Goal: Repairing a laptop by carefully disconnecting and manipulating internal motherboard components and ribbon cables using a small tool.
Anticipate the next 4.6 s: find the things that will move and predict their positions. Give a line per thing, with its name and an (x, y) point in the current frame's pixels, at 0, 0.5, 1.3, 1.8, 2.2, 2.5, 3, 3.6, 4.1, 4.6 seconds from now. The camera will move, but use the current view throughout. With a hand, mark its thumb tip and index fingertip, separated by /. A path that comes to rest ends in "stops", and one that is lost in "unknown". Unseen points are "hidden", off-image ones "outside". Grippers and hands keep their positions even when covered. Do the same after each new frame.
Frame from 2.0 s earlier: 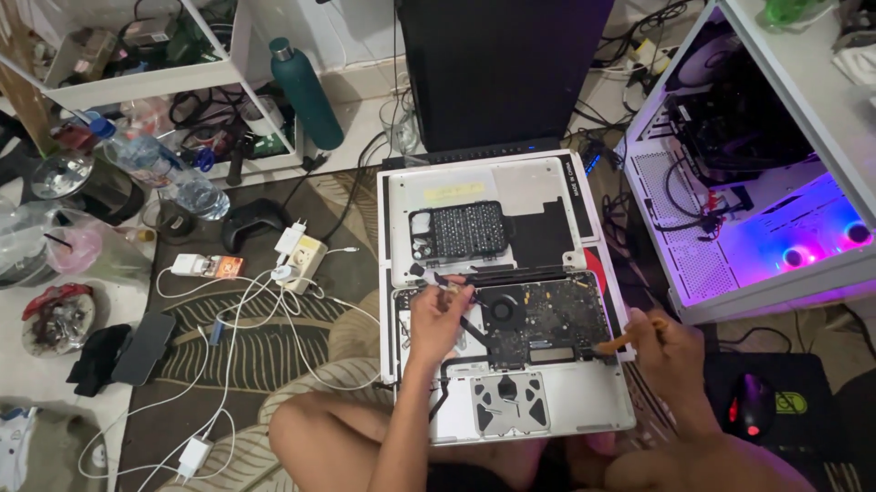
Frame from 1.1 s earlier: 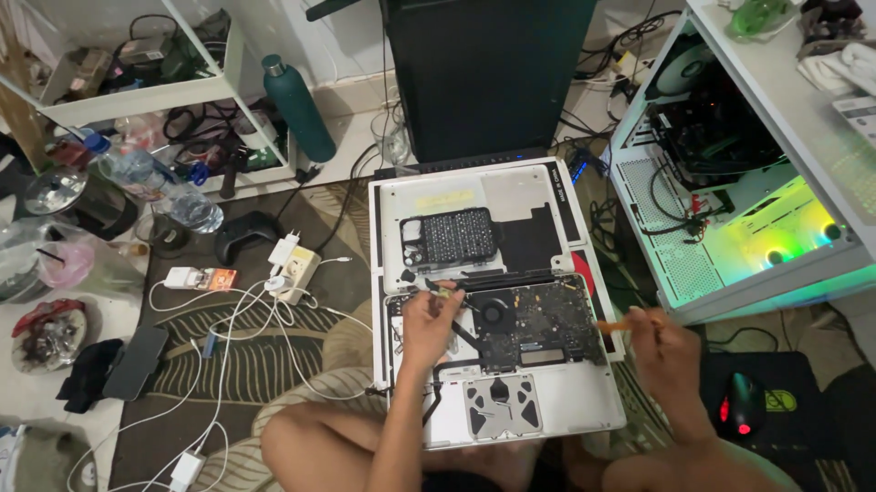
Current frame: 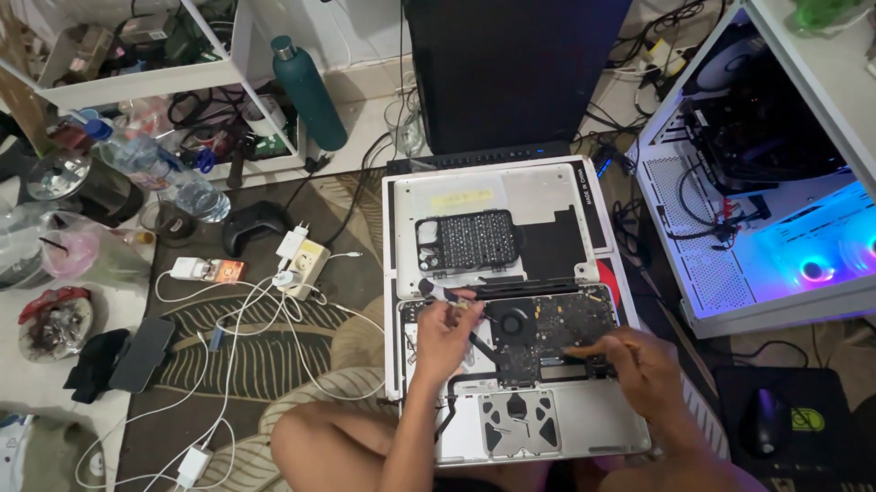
small orange-handled brush: (600, 350) (604, 325) (595, 328) (608, 323) (622, 317) (625, 326) (618, 328) (606, 326) (597, 331) (591, 339)
small silver screwdriver with black cap: (446, 295) (465, 314) (500, 305) stops
left hand: (479, 308)/(477, 297) (496, 317)/(493, 306) (530, 318)/(529, 309) stops
right hand: (610, 343)/(601, 347) (611, 338)/(605, 326) (589, 327)/(583, 336) (606, 318)/(601, 336) (611, 315)/(610, 320) (630, 318)/(623, 326) (619, 320)/(615, 332) (595, 330)/(593, 327) (588, 336)/(583, 332) (587, 344)/(580, 339)

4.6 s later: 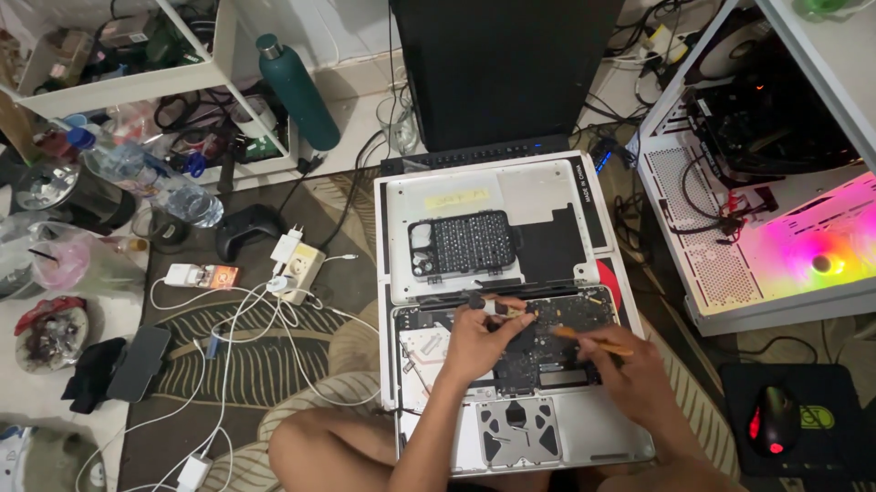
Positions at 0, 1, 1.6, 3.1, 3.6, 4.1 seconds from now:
small orange-handled brush: (591, 342) (588, 354) (612, 351) (650, 357) (656, 369) (674, 363)
right hand: (587, 347)/(580, 342) (580, 364)/(575, 358) (608, 343)/(603, 355) (650, 347)/(643, 350) (657, 364)/(651, 362) (679, 350)/(663, 360)

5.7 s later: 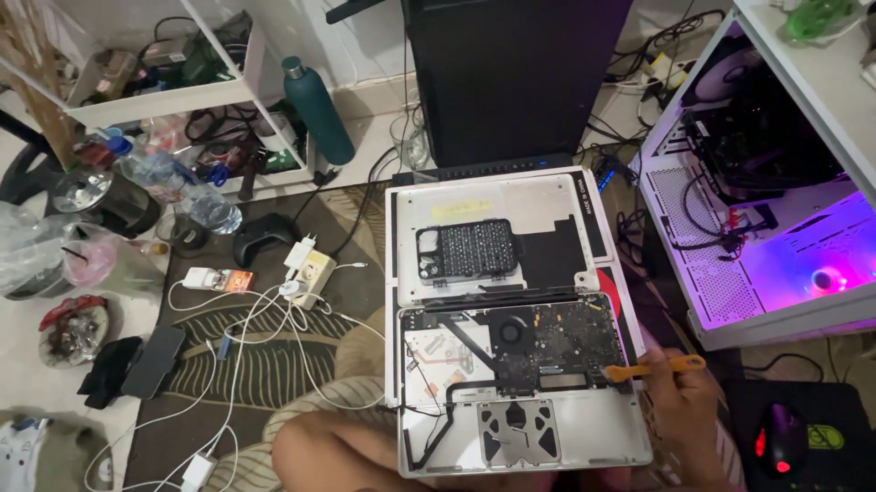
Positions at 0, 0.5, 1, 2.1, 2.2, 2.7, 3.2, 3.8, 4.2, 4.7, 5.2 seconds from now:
small orange-handled brush: (654, 368) (653, 369) (653, 369) (642, 362) (653, 355) (664, 353) (654, 353) stops
right hand: (656, 357)/(642, 367) (655, 360)/(641, 369) (655, 357)/(642, 367) (654, 351)/(639, 361) (655, 347)/(641, 355) (674, 343)/(651, 350) (660, 344)/(640, 351) (650, 350)/(635, 352) (655, 346)/(646, 344) (650, 347)/(627, 353) (650, 346)/(642, 351)

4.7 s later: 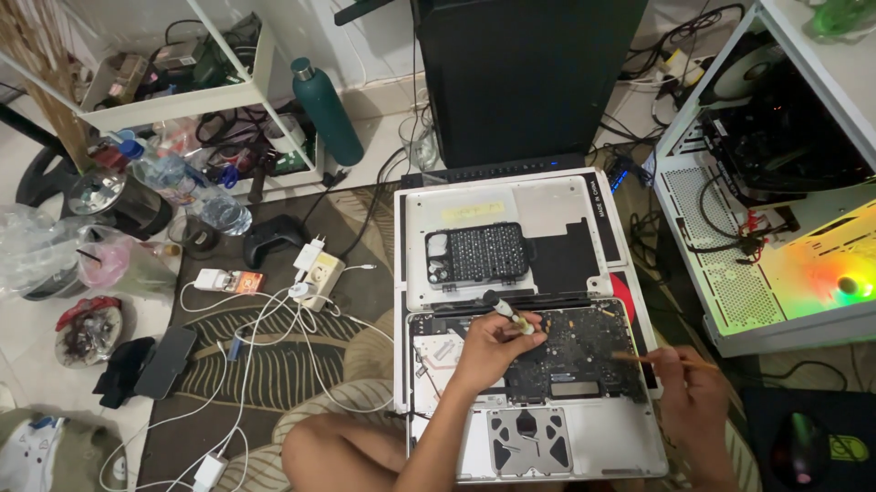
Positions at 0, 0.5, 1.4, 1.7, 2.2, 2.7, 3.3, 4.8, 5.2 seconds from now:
small orange-handled brush: (662, 361) (665, 354) (663, 353) (662, 351) (663, 359) (658, 361) (663, 351) (640, 336) (645, 337)
right hand: (666, 352)/(643, 358) (667, 351)/(657, 355) (663, 351)/(651, 350) (662, 351)/(649, 351) (661, 350)/(636, 353) (662, 353)/(645, 358) (666, 350)/(657, 345) (638, 353)/(630, 327) (643, 352)/(633, 330)

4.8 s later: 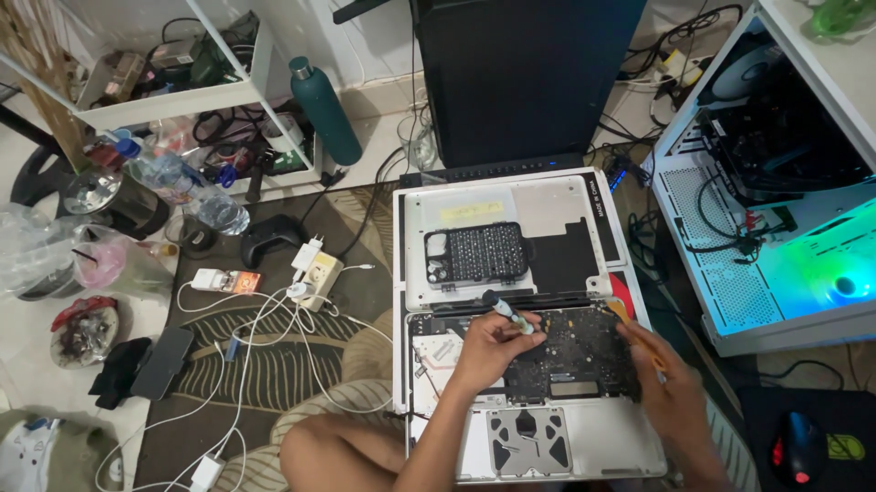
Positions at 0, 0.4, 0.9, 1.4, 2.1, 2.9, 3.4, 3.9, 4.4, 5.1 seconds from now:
small orange-handled brush: (639, 336) (644, 337) (621, 328) (620, 325) (626, 327) (626, 325) (614, 308) (616, 305) (622, 316) (627, 322)
right hand: (637, 353)/(629, 327) (642, 352)/(632, 330) (612, 347)/(605, 322) (612, 345)/(607, 317) (618, 347)/(614, 321) (617, 343)/(613, 318) (612, 328)/(606, 301) (609, 332)/(611, 298) (613, 345)/(617, 308) (615, 352)/(620, 316)

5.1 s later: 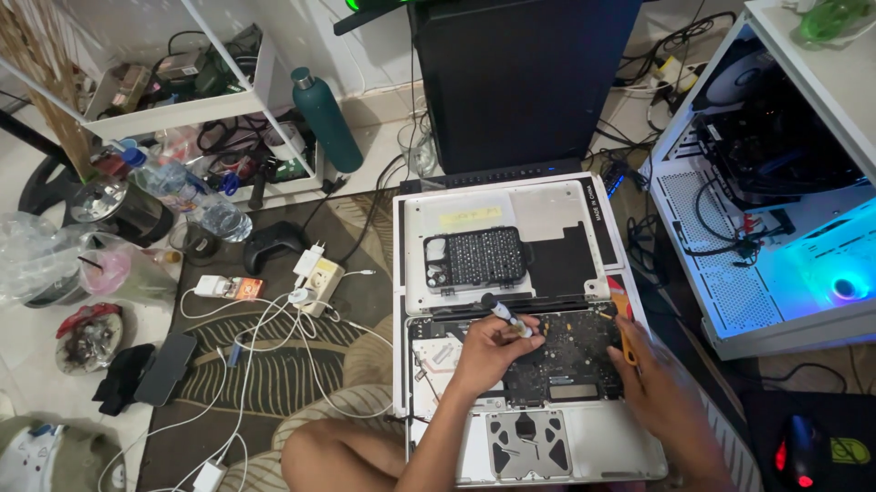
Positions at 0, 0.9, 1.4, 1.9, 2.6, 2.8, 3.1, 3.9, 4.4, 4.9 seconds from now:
small orange-handled brush: (626, 327) (632, 340) (641, 346) (635, 347) (636, 351) (640, 359) (639, 361) (651, 348) (659, 352) (625, 334)
right hand: (614, 357)/(619, 321) (618, 361)/(622, 333) (622, 366)/(629, 332) (619, 371)/(627, 335) (615, 384)/(629, 341) (619, 386)/(631, 350) (622, 394)/(633, 361) (655, 353)/(642, 345) (660, 354)/(647, 350) (617, 353)/(613, 324)

